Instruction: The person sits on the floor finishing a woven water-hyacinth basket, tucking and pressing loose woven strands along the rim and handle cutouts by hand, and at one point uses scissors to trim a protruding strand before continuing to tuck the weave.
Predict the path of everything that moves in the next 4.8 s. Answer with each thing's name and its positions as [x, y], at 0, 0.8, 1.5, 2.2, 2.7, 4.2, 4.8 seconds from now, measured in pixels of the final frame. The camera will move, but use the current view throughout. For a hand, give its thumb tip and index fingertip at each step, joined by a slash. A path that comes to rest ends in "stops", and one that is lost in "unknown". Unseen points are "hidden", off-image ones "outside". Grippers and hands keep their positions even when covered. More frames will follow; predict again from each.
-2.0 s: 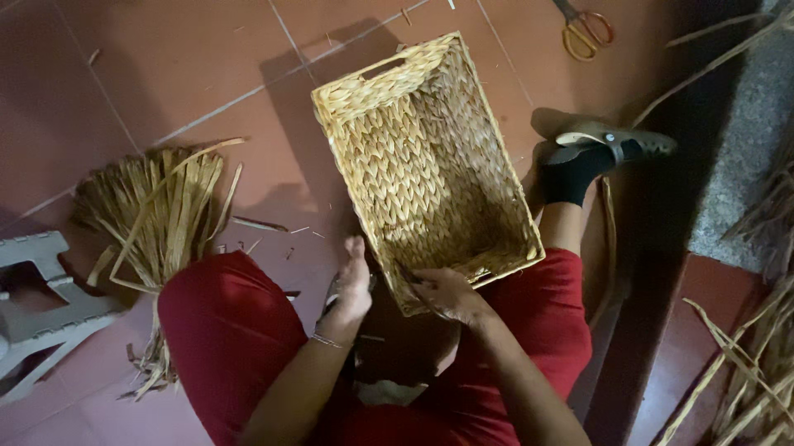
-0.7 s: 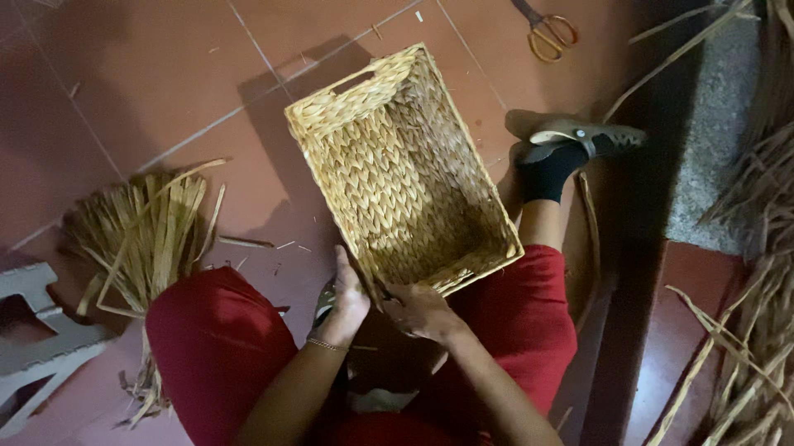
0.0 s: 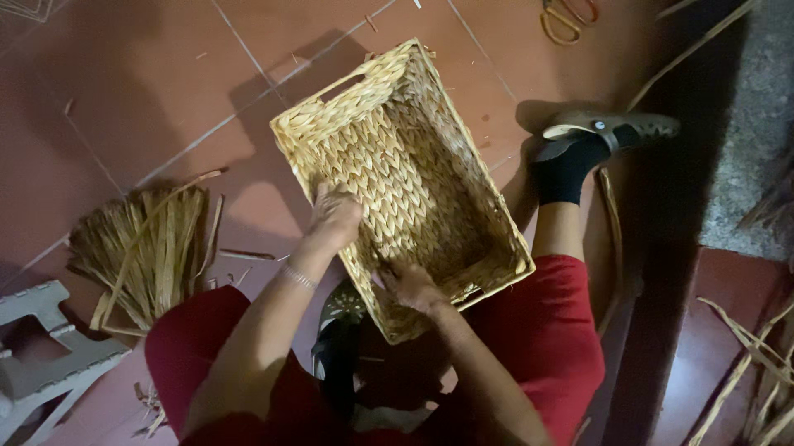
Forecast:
woven water-hyacinth basket: [401, 192] [394, 191] [391, 180] [459, 348] [467, 354] [475, 364] [445, 342]
black scissors: [387, 269] [396, 276] [448, 392] [534, 399] [526, 420] [585, 419] [518, 431]
left hand: [336, 226]/[348, 230] [358, 234]/[358, 225] [429, 277]/[430, 270] [433, 308]/[440, 308] [466, 321]/[475, 309] [399, 269]/[427, 248] [432, 336]/[449, 313]
right hand: [378, 273]/[382, 262] [398, 298]/[400, 264] [437, 394]/[443, 359] [515, 396]/[542, 368] [502, 426]/[541, 382] [559, 404]/[593, 385] [503, 412]/[526, 404]

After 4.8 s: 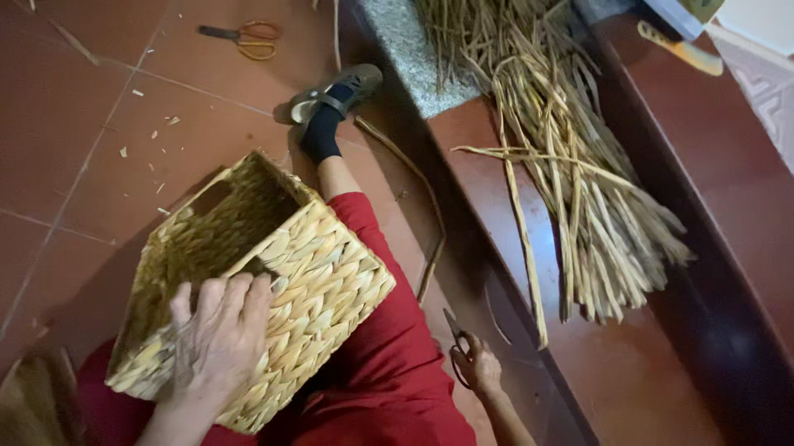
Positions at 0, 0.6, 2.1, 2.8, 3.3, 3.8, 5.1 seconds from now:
woven water-hyacinth basket: [248, 291] [256, 290] [261, 252] [266, 281] stops
black scissors: [459, 344] [461, 351] [455, 340] [455, 340] [455, 340] [451, 335] [474, 295]
dried water-hyacinth strand: [552, 157] [552, 157] [542, 166] [507, 244] [474, 259] [467, 249] [461, 248]
left hand: [264, 303]/[261, 274] [260, 308]/[266, 273] [230, 310]/[229, 297] [384, 324]/[386, 297] [422, 297]/[430, 299] [415, 291]/[429, 287] [420, 285]/[428, 289]
right hand: [446, 342]/[460, 322] [447, 346]/[465, 326] [505, 162]/[532, 140] [483, 255]/[495, 258] [477, 282]/[477, 282] [446, 337]/[461, 313] [479, 282]/[461, 296]

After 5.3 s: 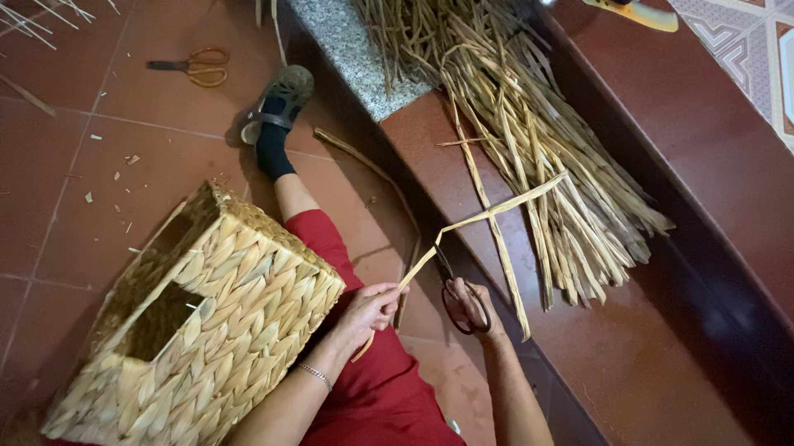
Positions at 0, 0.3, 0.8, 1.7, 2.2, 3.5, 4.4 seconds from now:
woven water-hyacinth basket: [202, 322] [202, 322] [202, 322] [202, 322] [230, 307] [235, 307] [249, 308]
black scissors: [457, 295] [481, 278] [527, 252] [519, 263] stops
dried water-hyacinth strand: [434, 249] [397, 294] [397, 303] [324, 334] [316, 283] [297, 288] [301, 293]
water-hyacinth strand offcut: hidden [530, 195] [567, 178] [538, 190] stops
left hand: [400, 288]/[410, 290] [398, 296]/[406, 298] [402, 294]/[411, 292] [330, 348]/[324, 350] [276, 283]/[261, 265] [288, 292]/[300, 274] [299, 289]/[307, 271]
right hand: [451, 275]/[451, 297] [480, 253]/[463, 258] [515, 255]/[538, 234] [344, 339]/[332, 320] [323, 291]/[318, 281] [320, 306]/[292, 275] [306, 288]/[303, 275]

